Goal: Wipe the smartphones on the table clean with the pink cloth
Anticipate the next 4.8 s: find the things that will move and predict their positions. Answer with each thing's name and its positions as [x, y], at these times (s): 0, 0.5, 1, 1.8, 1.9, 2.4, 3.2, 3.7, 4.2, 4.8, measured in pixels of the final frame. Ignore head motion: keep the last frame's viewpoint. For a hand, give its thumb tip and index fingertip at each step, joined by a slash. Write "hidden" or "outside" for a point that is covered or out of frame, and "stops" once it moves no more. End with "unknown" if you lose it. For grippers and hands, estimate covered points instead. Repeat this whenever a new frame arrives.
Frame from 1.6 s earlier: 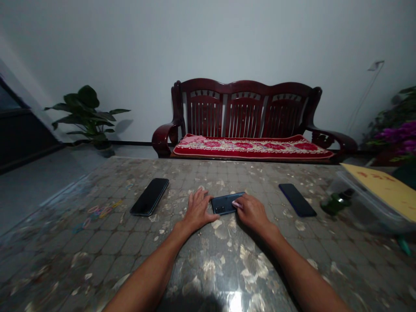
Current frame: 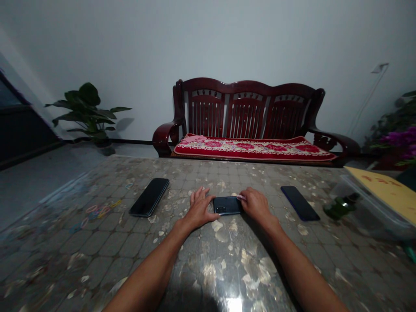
pink cloth: [240, 198] [239, 197] [239, 198] [228, 195] [230, 194] [225, 194] [226, 194] [224, 198] [227, 201] [230, 207]
right hand: [241, 197]/[241, 199] [238, 197]/[238, 199] [239, 196]/[238, 198] [227, 194]/[226, 196] [228, 192]/[228, 194] [224, 193]/[224, 195] [225, 194]/[224, 197] [224, 197]/[222, 198] [228, 201]/[228, 202] [230, 207]/[230, 208]

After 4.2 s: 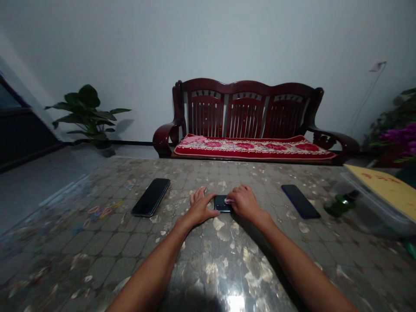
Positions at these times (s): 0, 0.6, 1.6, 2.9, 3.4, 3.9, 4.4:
pink cloth: [228, 200] [231, 206] [249, 196] [247, 200] [248, 204] [238, 205] [238, 204]
right hand: [229, 200]/[229, 202] [231, 206]/[231, 207] [253, 197]/[248, 196] [248, 201]/[247, 201] [249, 204]/[249, 205] [239, 207]/[238, 207] [239, 203]/[239, 206]

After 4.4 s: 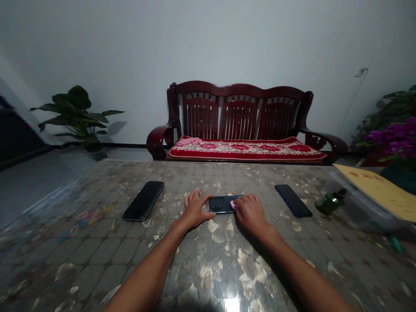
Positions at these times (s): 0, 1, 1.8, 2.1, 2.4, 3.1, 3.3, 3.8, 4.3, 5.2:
pink cloth: [233, 205] [236, 196] [231, 197] [235, 196] [227, 198] [234, 196] [230, 198] [232, 198] stops
right hand: [234, 204]/[234, 207] [237, 195]/[237, 197] [233, 198]/[231, 198] [236, 196]/[236, 198] [229, 199]/[228, 199] [236, 197]/[235, 198] [231, 198]/[230, 199] [233, 199]/[233, 199] [237, 199]/[236, 200] [233, 196]/[232, 196]

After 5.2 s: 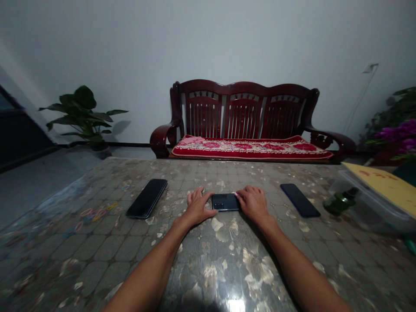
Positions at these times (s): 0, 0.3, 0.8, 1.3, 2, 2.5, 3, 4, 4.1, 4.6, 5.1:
pink cloth: [237, 196] [238, 195] [237, 197] [239, 196] [240, 204] [241, 198] [244, 197] [250, 218] [249, 222] [244, 219] [237, 217]
left hand: [214, 212]/[214, 196] [214, 213]/[214, 195] [214, 213]/[213, 196] [214, 212]/[214, 195] [214, 212]/[214, 196] [215, 211]/[213, 194] [240, 196]/[241, 199] [251, 201]/[250, 195] [251, 202]/[255, 196] [245, 208]/[246, 194] [238, 204]/[239, 192]
right hand: [237, 195]/[236, 195] [239, 195]/[237, 196] [244, 194]/[240, 188] [246, 201]/[239, 200] [238, 192]/[240, 195] [241, 191]/[241, 192] [248, 191]/[248, 191] [252, 212]/[250, 211] [250, 215]/[250, 212] [343, 199]/[342, 193] [349, 192]/[345, 185]

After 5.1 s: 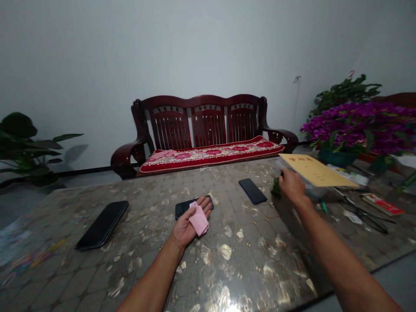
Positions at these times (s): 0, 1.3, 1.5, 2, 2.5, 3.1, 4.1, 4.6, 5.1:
green spray bottle: [278, 186] [228, 217] [228, 217] [223, 227] [220, 235] [218, 224] [216, 230] stops
right hand: [281, 176]/[279, 172] [230, 201]/[222, 200] [230, 195]/[223, 202] [222, 195]/[217, 206] [220, 202]/[215, 210] [217, 204]/[214, 211] [203, 208]/[207, 215] [204, 212]/[207, 217] [201, 207]/[205, 215]

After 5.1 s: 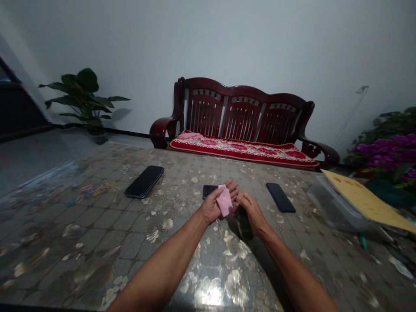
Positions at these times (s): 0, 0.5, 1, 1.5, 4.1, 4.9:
pink cloth: [224, 201] [225, 202] [224, 202] [224, 202] [226, 204] [244, 183]
green spray bottle: [244, 224] [244, 223] [247, 223] [247, 224] [310, 202] [310, 202]
left hand: [224, 188]/[231, 181] [225, 189]/[232, 182] [224, 189]/[232, 182] [224, 189]/[232, 182] [225, 187]/[231, 178] [208, 201]/[212, 180]
right hand: [236, 196]/[237, 204] [236, 197]/[237, 204] [239, 198]/[242, 203] [240, 198]/[241, 203] [240, 191]/[236, 187] [242, 181]/[242, 184]

